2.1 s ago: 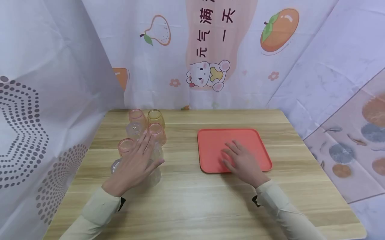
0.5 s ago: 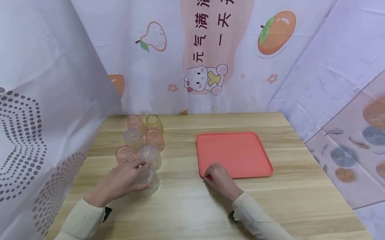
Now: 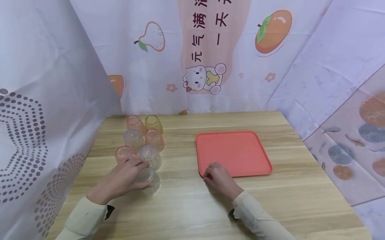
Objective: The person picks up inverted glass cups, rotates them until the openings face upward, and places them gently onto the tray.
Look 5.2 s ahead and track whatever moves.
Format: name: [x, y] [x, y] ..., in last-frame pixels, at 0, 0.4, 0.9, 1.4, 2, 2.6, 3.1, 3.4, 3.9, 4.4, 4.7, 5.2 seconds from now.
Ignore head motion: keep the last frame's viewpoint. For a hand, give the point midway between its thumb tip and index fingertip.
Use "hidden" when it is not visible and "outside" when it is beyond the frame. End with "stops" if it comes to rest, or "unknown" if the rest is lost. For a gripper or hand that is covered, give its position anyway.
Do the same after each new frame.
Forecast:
smooth clear glass cup: [148, 180] [151, 180] [157, 177] [163, 176] [176, 171] [184, 167] [185, 163] [186, 163] [188, 161] [197, 157] [200, 154] [207, 150]
left hand: [147, 178] [148, 177] [154, 174] [160, 172] [171, 167] [178, 164] [177, 159] [177, 160] [178, 164] [180, 172] [185, 174] [194, 177]
right hand: [203, 181] [203, 181] [203, 180] [203, 181] [203, 181] [201, 180] [197, 170] [197, 168] [198, 167] [206, 162] [209, 160] [216, 156]

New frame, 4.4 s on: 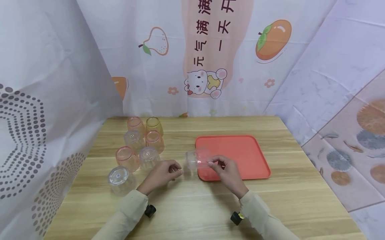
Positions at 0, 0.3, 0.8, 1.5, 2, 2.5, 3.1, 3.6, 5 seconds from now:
smooth clear glass cup: [198, 159] [201, 156] [208, 152] [218, 148] [228, 145] [234, 142] [243, 138] [247, 136] [252, 136]
left hand: [180, 173] [186, 176] [194, 179] stops
right hand: [206, 165] [210, 163] [216, 159] [227, 154] [235, 150] [242, 147] [250, 142] [253, 140] [255, 139]

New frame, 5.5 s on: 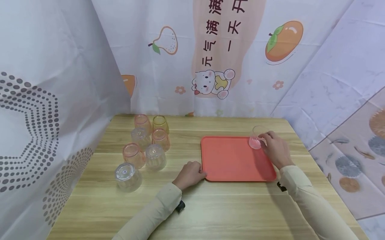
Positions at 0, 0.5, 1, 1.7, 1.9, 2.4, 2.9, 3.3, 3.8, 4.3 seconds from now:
left hand: [200, 177] [200, 176] [200, 176] [199, 176] [200, 175] [200, 176] [200, 176] [198, 174] [179, 166] [154, 164]
right hand: [261, 140] [250, 146] [238, 155] [220, 169] [216, 173] [209, 179] [206, 182] stops

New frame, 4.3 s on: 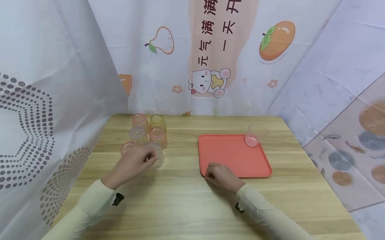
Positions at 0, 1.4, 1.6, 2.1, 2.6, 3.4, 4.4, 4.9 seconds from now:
ribbed clear glass cup: hidden [126, 175] [126, 175] [126, 175] [127, 177] [135, 177] [151, 173] [161, 170]
left hand: [153, 161] [126, 172] [126, 171] [127, 172] [127, 173] [133, 173] [149, 170] [157, 167]

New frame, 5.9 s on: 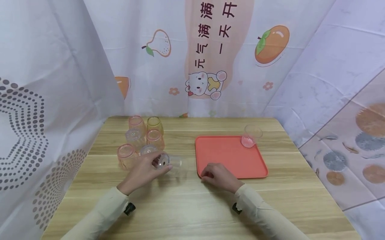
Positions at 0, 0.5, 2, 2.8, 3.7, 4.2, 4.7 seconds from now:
ribbed clear glass cup: [171, 165] [179, 165] [194, 160] [205, 156] [217, 151] [227, 149] [241, 148]
left hand: [167, 163] [173, 163] [178, 173] [189, 176] [194, 176] stops
right hand: [200, 181] [194, 173] [203, 165] [213, 161] [226, 156] [236, 155] [249, 155]

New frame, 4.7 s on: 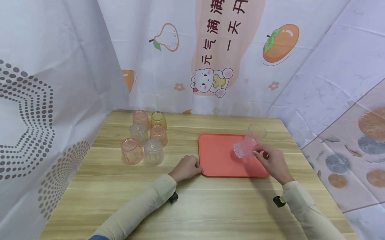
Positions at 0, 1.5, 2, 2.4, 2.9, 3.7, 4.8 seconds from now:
ribbed clear glass cup: [245, 147] [260, 151] stops
right hand: [254, 154] [265, 156] [263, 155] [262, 153] [252, 156] [232, 164] [210, 178]

